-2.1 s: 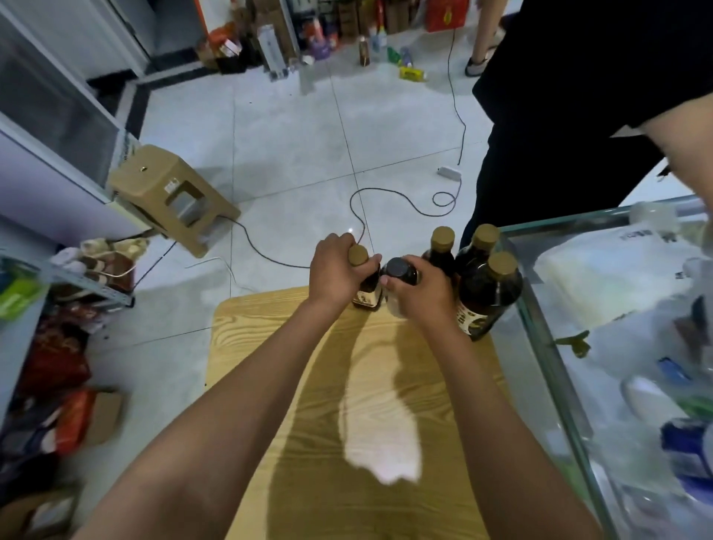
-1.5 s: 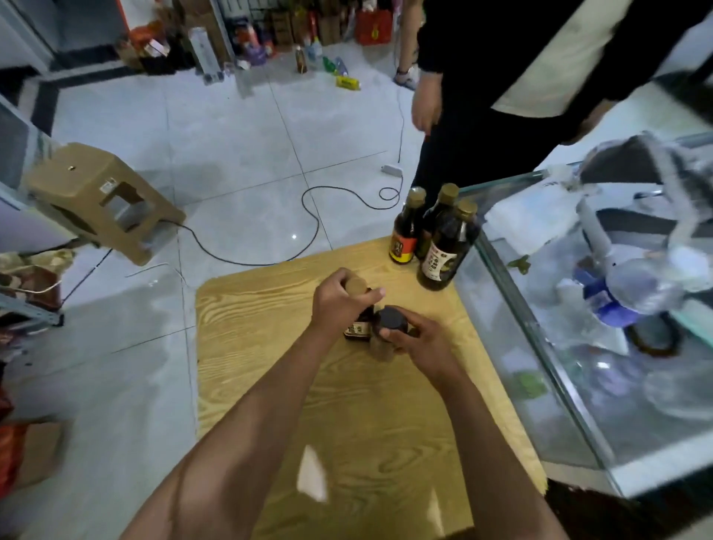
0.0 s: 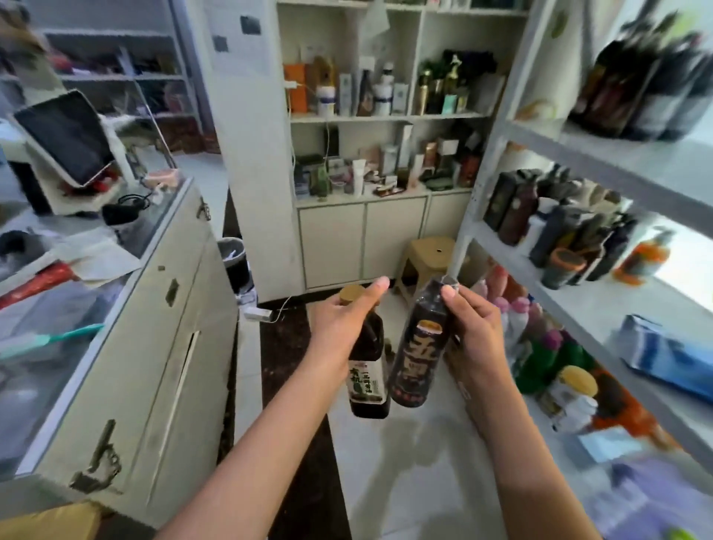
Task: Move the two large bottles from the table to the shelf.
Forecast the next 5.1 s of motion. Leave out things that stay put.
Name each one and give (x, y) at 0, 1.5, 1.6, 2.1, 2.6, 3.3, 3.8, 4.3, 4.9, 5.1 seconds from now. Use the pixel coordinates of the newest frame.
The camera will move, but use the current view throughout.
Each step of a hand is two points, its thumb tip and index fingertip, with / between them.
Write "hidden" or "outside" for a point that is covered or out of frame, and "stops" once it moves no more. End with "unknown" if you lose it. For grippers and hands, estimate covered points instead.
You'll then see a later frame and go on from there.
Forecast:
dark sauce bottle with cream label: (367, 359) (534, 98) (548, 91) (577, 89) (578, 95) (582, 91) (586, 86) (586, 86) (586, 86) hidden
black-capped bottle with dark label: (423, 345) (578, 104) (595, 92) (620, 87) (606, 92) (596, 98) (593, 90) (593, 90) (593, 90) hidden
left hand: (387, 281)/(380, 299) (574, 6)/(567, 27) outside/(580, 20) (613, 9)/(595, 38) (616, 34)/(604, 38) (590, 80)/(582, 67) (563, 97)/(577, 69) (503, 147)/(514, 122) (426, 227)/(429, 198) (407, 265)/(406, 227)
right hand: (442, 289)/(430, 297) (607, 49)/(601, 52) (622, 39)/(616, 42) (644, 38)/(638, 39) (623, 45)/(621, 45) (618, 49)/(620, 61) (607, 64)/(614, 64) (520, 148)/(528, 134) (446, 208)/(446, 199) (426, 234)/(421, 227)

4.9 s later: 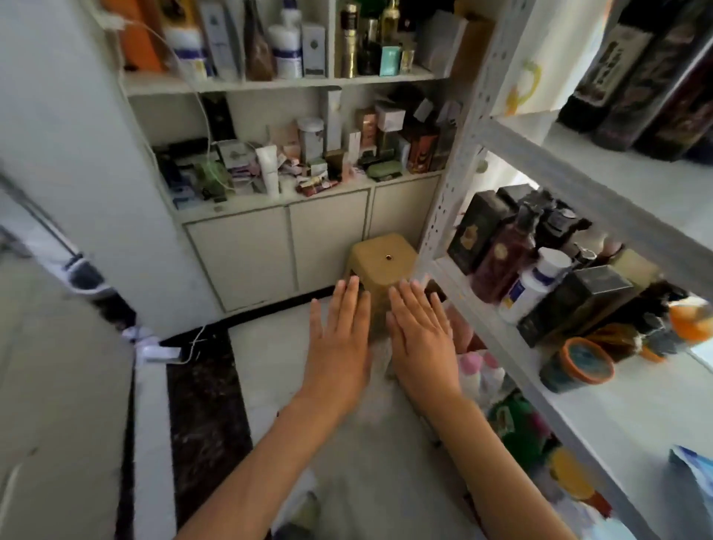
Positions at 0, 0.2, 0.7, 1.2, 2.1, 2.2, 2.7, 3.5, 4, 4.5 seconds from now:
left hand: (360, 346)/(362, 291) (327, 440)/(318, 374) outside unknown
right hand: (395, 316)/(393, 289) (357, 390)/(348, 360) outside unknown

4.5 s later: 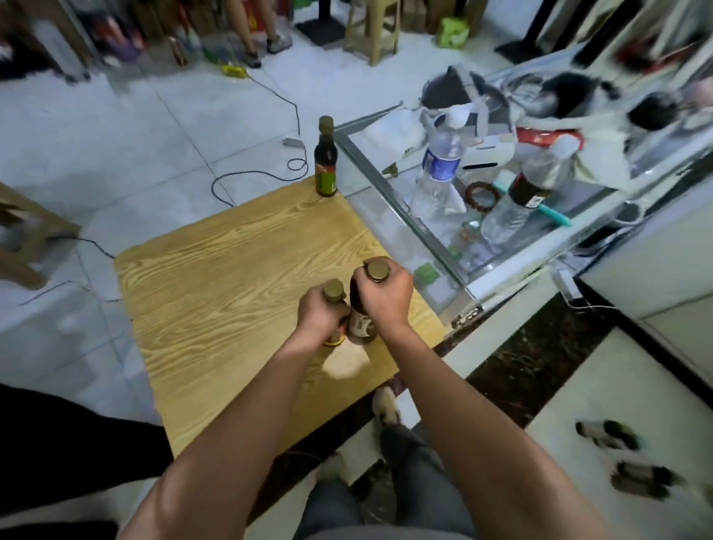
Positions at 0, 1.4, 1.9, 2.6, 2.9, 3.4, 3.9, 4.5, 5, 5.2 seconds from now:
vinegar bottle with red and yellow label: (334, 317) outside hidden hidden hidden hidden hidden hidden hidden hidden
large vinegar bottle with white label: (363, 304) outside hidden hidden hidden hidden hidden hidden hidden hidden

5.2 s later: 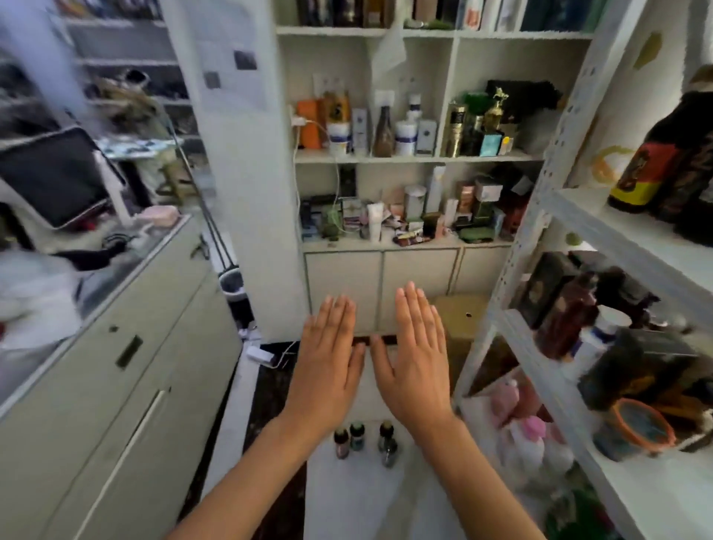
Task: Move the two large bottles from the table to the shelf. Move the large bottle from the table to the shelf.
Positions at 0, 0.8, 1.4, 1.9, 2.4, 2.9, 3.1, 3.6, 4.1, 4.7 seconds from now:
dark bottle with green label: hidden outside outside outside outside outside outside outside (408, 502) (647, 288)
left hand: (362, 342)/(350, 299) outside unknown
right hand: (379, 333)/(403, 290) outside outside outside outside outside outside outside (391, 463)/(418, 433) (707, 177)/outside

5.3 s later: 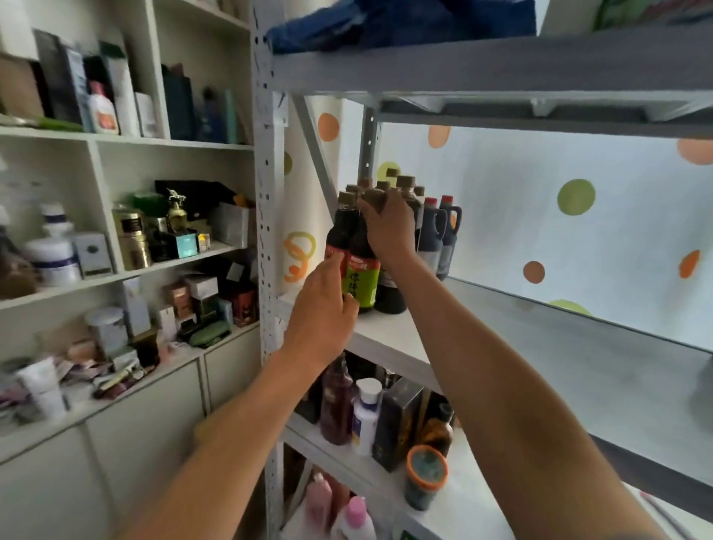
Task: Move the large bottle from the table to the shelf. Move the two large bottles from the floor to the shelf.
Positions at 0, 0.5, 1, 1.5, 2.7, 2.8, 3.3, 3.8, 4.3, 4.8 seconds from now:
soy sauce bottle with white and red label: outside outside outside outside outside outside outside outside outside (187, 531)
left hand: (352, 290)/(340, 247) (363, 296)/(354, 261) (347, 308)/(334, 271) (192, 428)/(167, 386) outside outside outside outside outside outside/(126, 537)
right hand: (362, 198)/(377, 196) (362, 218)/(381, 197) (354, 256)/(352, 216) (235, 402)/(216, 361) outside outside outside outside outside (167, 509)/(172, 500)

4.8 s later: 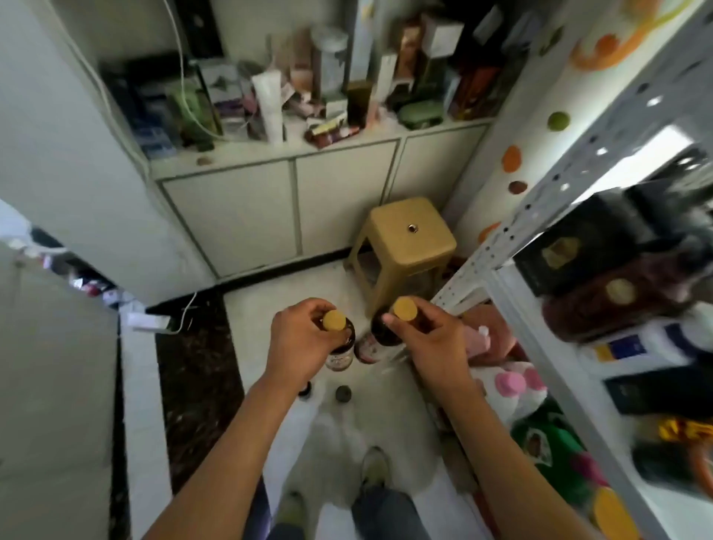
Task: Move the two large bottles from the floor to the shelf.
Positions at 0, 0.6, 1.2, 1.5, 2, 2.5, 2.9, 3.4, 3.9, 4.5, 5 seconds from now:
soy sauce bottle with white and red label: (339, 340) (685, 386) hidden hidden hidden hidden hidden outside outside hidden hidden
soy sauce bottle with white and red label: (384, 332) outside hidden hidden hidden hidden hidden hidden hidden outside outside
left hand: (351, 335)/(340, 312) outside unknown

